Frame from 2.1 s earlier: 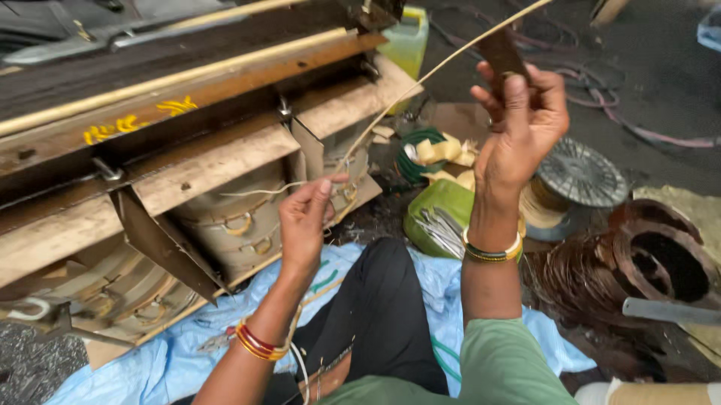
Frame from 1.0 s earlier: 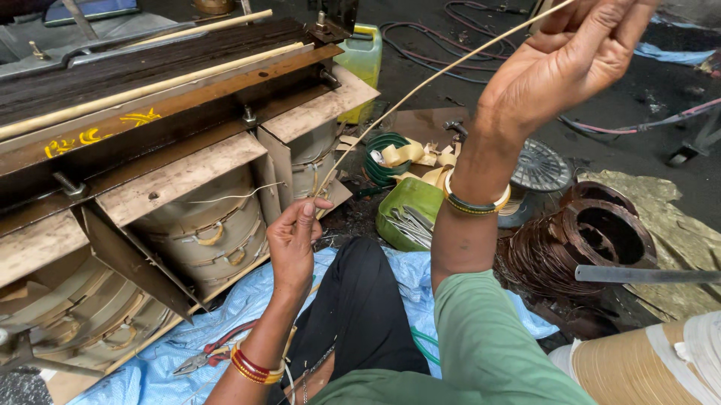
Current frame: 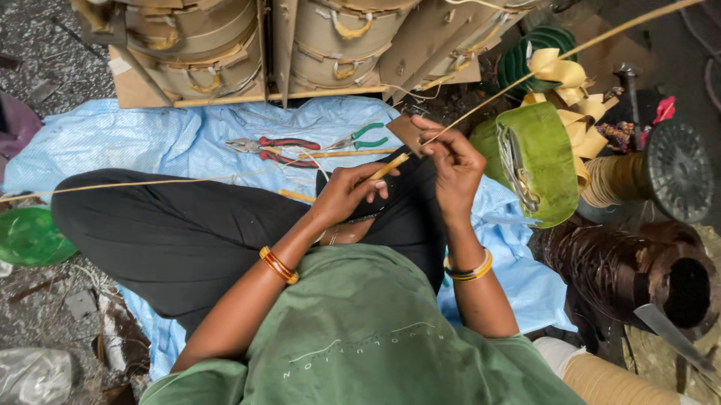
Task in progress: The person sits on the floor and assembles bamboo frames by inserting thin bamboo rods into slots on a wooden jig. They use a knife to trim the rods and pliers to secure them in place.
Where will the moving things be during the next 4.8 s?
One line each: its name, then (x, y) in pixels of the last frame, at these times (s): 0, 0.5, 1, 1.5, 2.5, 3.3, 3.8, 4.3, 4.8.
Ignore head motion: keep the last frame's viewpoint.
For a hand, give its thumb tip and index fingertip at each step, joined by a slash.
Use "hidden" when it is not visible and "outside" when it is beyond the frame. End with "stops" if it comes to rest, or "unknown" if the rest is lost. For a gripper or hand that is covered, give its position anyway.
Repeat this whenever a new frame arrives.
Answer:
small brown square plate with a hole: (408, 134) (437, 138) (444, 132) (422, 143) hidden (149, 326) (186, 288) (326, 69) (325, 36)
long thin tan rod with yellow sleeve: (391, 165) (422, 163) (433, 164) (409, 173) (154, 318) (157, 320) (194, 278) (328, 64) (330, 26)
left hand: (380, 184)/(391, 174) (414, 178)/(418, 155) (419, 179)/(428, 152) (408, 185)/(413, 161) (143, 339)/(148, 330) (143, 339)/(150, 329) (178, 307)/(189, 293) (340, 95)/(328, 91) (345, 57)/(326, 67)
right hand: (431, 141)/(425, 136) (465, 143)/(455, 151) (476, 143)/(462, 147) (442, 150)/(444, 161) (437, 80)/(461, 51) (325, 37)/(320, 30) unknown

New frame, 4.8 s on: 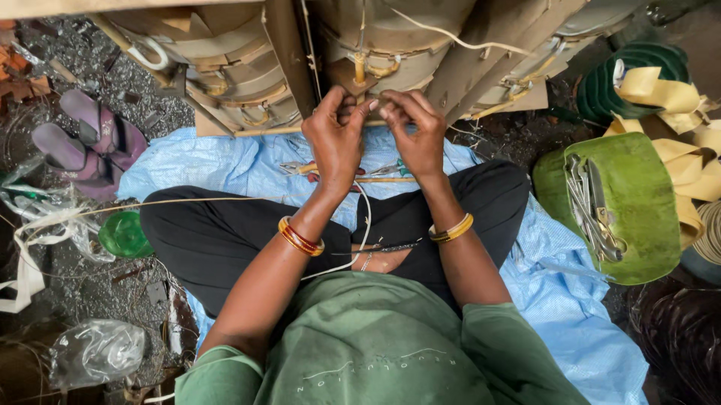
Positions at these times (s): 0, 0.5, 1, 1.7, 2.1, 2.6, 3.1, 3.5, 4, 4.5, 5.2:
small brown square plate with a hole: (355, 79) (361, 71) (362, 86) (394, 94) (378, 94) (366, 94) (368, 98) (364, 97) (369, 94) (369, 88) (359, 86)
long thin tan rod with yellow sleeve: (359, 70) (369, 82) (376, 78) (402, 78) (381, 81) (368, 78) (377, 78) (388, 72) (397, 69) (393, 61) (379, 59)
left hand: (370, 99)/(352, 109) (377, 95)/(329, 59) (388, 116)/(371, 91) (333, 117)/(294, 93) (313, 110)/(309, 102) (316, 111)/(308, 106) (317, 126)/(303, 110) (307, 128)/(299, 109) (314, 127)/(307, 102) (316, 123)/(309, 99) (290, 123)/(290, 110)
right hand: (386, 113)/(387, 97) (373, 153)/(366, 147) (372, 144)/(369, 127) (415, 120)/(415, 101) (403, 113)/(401, 96) (385, 112)/(382, 96) (381, 112)/(379, 100) (367, 112)/(377, 97) (364, 110)/(379, 94) (357, 107)/(361, 92) (353, 109)/(352, 99)

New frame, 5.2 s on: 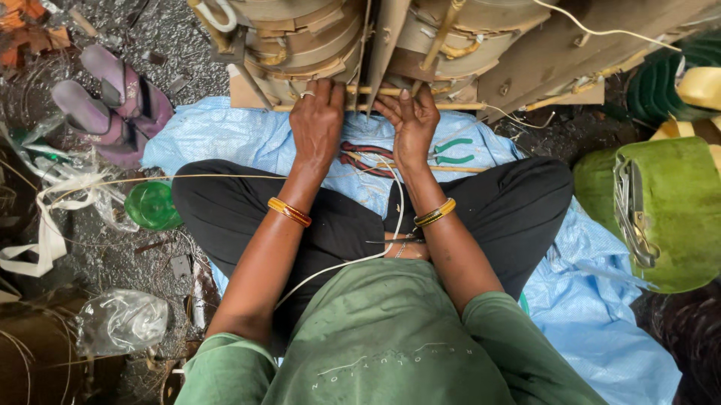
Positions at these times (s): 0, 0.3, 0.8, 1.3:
left hand: (336, 101)/(337, 87) (336, 102)/(337, 90) (348, 99)/(343, 100) (354, 108)/(350, 105)

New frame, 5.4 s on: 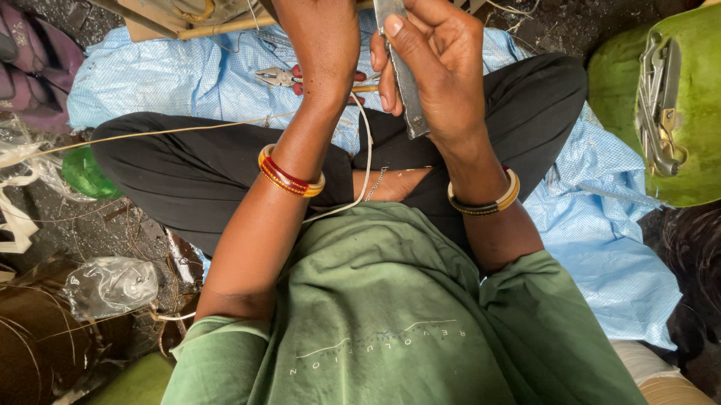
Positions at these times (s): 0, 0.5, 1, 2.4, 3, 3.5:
flat steel knife with dark handle: (401, 65) (400, 65) (399, 55) (393, 63) (449, 38) (444, 34)
right hand: (394, 19)/(368, 11) (393, 20)/(368, 19) outside (386, 19)/outside outside outside

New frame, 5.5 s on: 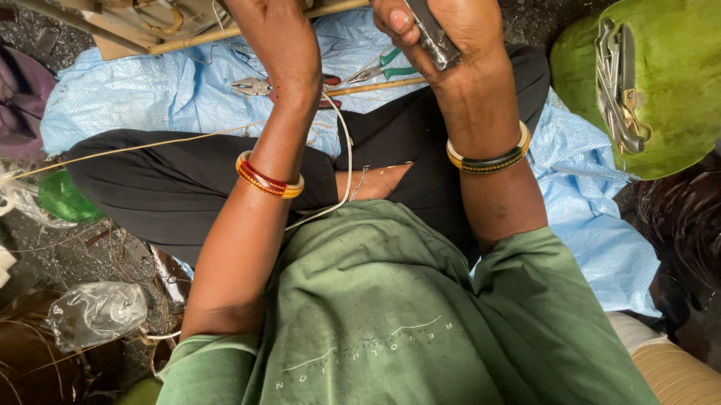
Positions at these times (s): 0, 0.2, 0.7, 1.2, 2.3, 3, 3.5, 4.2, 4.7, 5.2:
flat steel knife with dark handle: (429, 28) (430, 30) (439, 33) (431, 18) (414, 46) (404, 46) stops
red-handled pliers: (270, 88) (270, 88) (270, 88) (270, 88) (270, 88) (286, 99) (331, 96) (309, 6) (327, 24) (330, 77)
right hand: outside outside outside/(418, 5) outside (393, 67)/(381, 66) (296, 101)/(288, 85) (313, 122)/(311, 101) (300, 45)/(308, 37) (308, 42)/(312, 45) (310, 82)/(311, 66)

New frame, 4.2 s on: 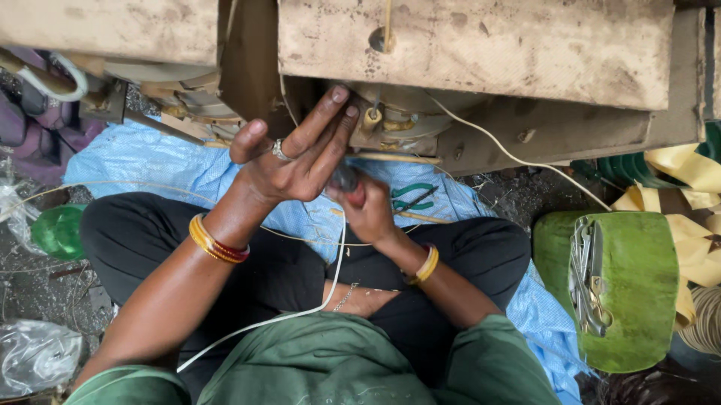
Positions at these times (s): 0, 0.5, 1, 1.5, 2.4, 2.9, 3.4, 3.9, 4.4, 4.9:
red-handled pliers: (347, 183) (357, 206) (346, 251) (325, 221) (343, 257) (343, 257) (343, 257) (343, 257) (323, 229) (337, 236)
left hand: (330, 128)/(349, 105) (341, 125)/(353, 104) (341, 109)/(355, 95) (241, 159)/(242, 136) (285, 123)/(289, 119) (391, 137)/(369, 96) (374, 88)/(370, 65) (251, 172)/(251, 148) (281, 137)/(282, 122) (288, 141)/(287, 127)
right hand: (329, 187)/(337, 180) (336, 189)/(339, 191) (327, 224)/(332, 210) (339, 222)/(345, 212) (357, 137)/(354, 131) (368, 135)/(380, 118) (361, 145)/(367, 146) (361, 156)/(362, 140) (343, 241)/(337, 216) (355, 233)/(347, 214)

